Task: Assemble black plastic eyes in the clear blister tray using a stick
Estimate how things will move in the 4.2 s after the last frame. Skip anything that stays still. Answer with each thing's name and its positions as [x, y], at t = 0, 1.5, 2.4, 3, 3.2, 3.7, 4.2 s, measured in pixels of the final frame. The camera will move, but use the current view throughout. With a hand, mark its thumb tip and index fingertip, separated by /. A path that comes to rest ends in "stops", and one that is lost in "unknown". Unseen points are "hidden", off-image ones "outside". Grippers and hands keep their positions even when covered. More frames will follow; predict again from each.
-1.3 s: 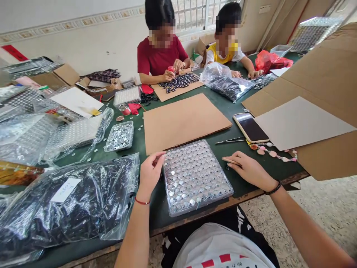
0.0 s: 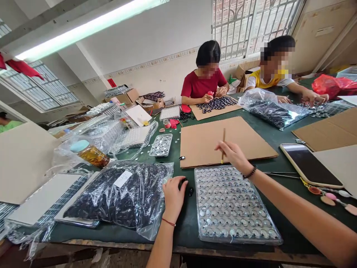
wooden stick with yellow tip: [223, 146] [236, 188] [250, 187] [251, 181] [253, 179] [249, 185] [237, 185]
black oval plastic eye: hidden hidden [213, 181] [211, 177] [183, 157] [206, 175] [214, 179]
left hand: [186, 181]/[186, 178] [217, 178]/[217, 185] [223, 180]/[223, 177] [217, 176]/[217, 175] [186, 156]/[189, 155] [215, 174]/[214, 176] [221, 183]/[221, 177]
right hand: [218, 143]/[214, 150] [228, 180]/[228, 183] [234, 176]/[234, 179] [244, 173]/[236, 173] [246, 170]/[238, 170] [242, 175]/[236, 175] [233, 179]/[227, 180]

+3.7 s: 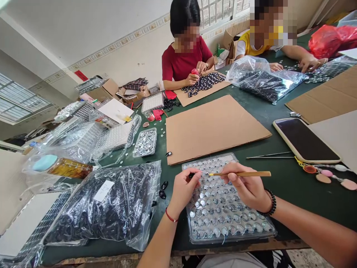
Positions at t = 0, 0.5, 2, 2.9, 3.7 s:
wooden stick with yellow tip: [240, 174] [228, 177] [217, 172] stops
black oval plastic eye: [192, 175] [202, 177] [204, 183] [207, 183] [207, 180]
left hand: [201, 173]/[201, 174] [209, 181]/[209, 173] [214, 186]/[210, 174] [180, 164]/[172, 156] [179, 162]/[177, 156]
right hand: [230, 176]/[222, 176] [219, 180]/[214, 181] [213, 178]/[215, 181] [212, 181]/[209, 181] [211, 178]/[210, 178]

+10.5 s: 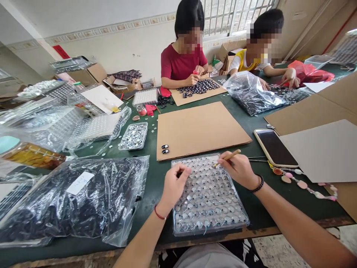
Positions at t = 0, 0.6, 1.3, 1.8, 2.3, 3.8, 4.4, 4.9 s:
wooden stick with yellow tip: [228, 158] [221, 181] [231, 176] [232, 166] [233, 165] [221, 193] [222, 160] [220, 161]
black oval plastic eye: [179, 173] [194, 183] [181, 178] [185, 179] hidden [195, 179] [174, 156] [162, 143]
left hand: [190, 167]/[189, 171] [201, 181]/[203, 184] [193, 172]/[194, 172] [198, 178]/[198, 174] [179, 163]/[179, 167] [202, 180]/[204, 175] [174, 154]/[177, 151] [163, 142]/[162, 143]
right hand: [219, 161]/[221, 166] [210, 183]/[212, 185] [216, 176]/[212, 177] [222, 166]/[216, 172] [222, 166]/[219, 168] [210, 190]/[205, 189] [221, 156]/[216, 164] [219, 156]/[212, 165]

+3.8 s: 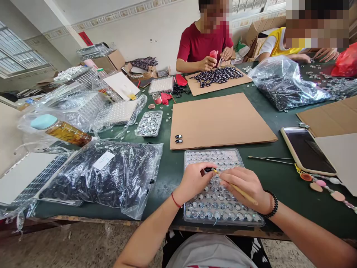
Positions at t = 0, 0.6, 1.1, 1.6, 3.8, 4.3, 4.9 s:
wooden stick with yellow tip: [237, 188] [241, 155] [239, 155] [246, 149] hidden hidden [256, 160]
black oval plastic eye: [208, 170] [189, 146] [175, 132] [179, 131] stops
black oval plastic eye: hidden hidden hidden [169, 138] [199, 166] [197, 163] [194, 161]
left hand: [215, 172]/[218, 168] [189, 143]/[192, 141] [176, 131]/[176, 131] [176, 129]/[177, 127] [213, 165]/[215, 162] [165, 136]/[173, 134] [208, 161]/[204, 162]
right hand: [224, 183]/[219, 182] [241, 151]/[233, 158] [238, 151]/[229, 159] [245, 146]/[234, 153] unknown

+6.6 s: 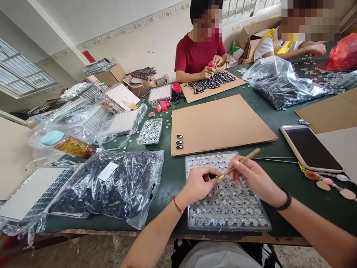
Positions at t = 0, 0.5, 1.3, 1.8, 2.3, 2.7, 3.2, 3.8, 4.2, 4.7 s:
wooden stick with yellow tip: [240, 163] [252, 155] [254, 148] [248, 152] [245, 170] [249, 170] [246, 169] [244, 162] [239, 167] [237, 176]
black oval plastic eye: [213, 176] [177, 131] [180, 134] stops
black oval plastic eye: hidden hidden [174, 156] [185, 165] [200, 177] [193, 174] [210, 181] hidden hidden hidden
left hand: [222, 180]/[221, 176] [177, 131]/[177, 131] [177, 150]/[174, 143] [189, 158]/[190, 157] [216, 179]/[216, 171] [206, 172]/[209, 172] [220, 186]/[220, 182] [161, 151]/[161, 141] [213, 174]/[215, 166] [213, 176]/[217, 174]
right hand: [235, 163]/[231, 171] [249, 150]/[244, 160] [254, 142]/[246, 150] [237, 153]/[242, 160] [232, 172]/[230, 175] [236, 171]/[233, 174] [233, 171]/[233, 176] [242, 159]/[241, 166] [228, 168]/[228, 173] [226, 177]/[223, 178]

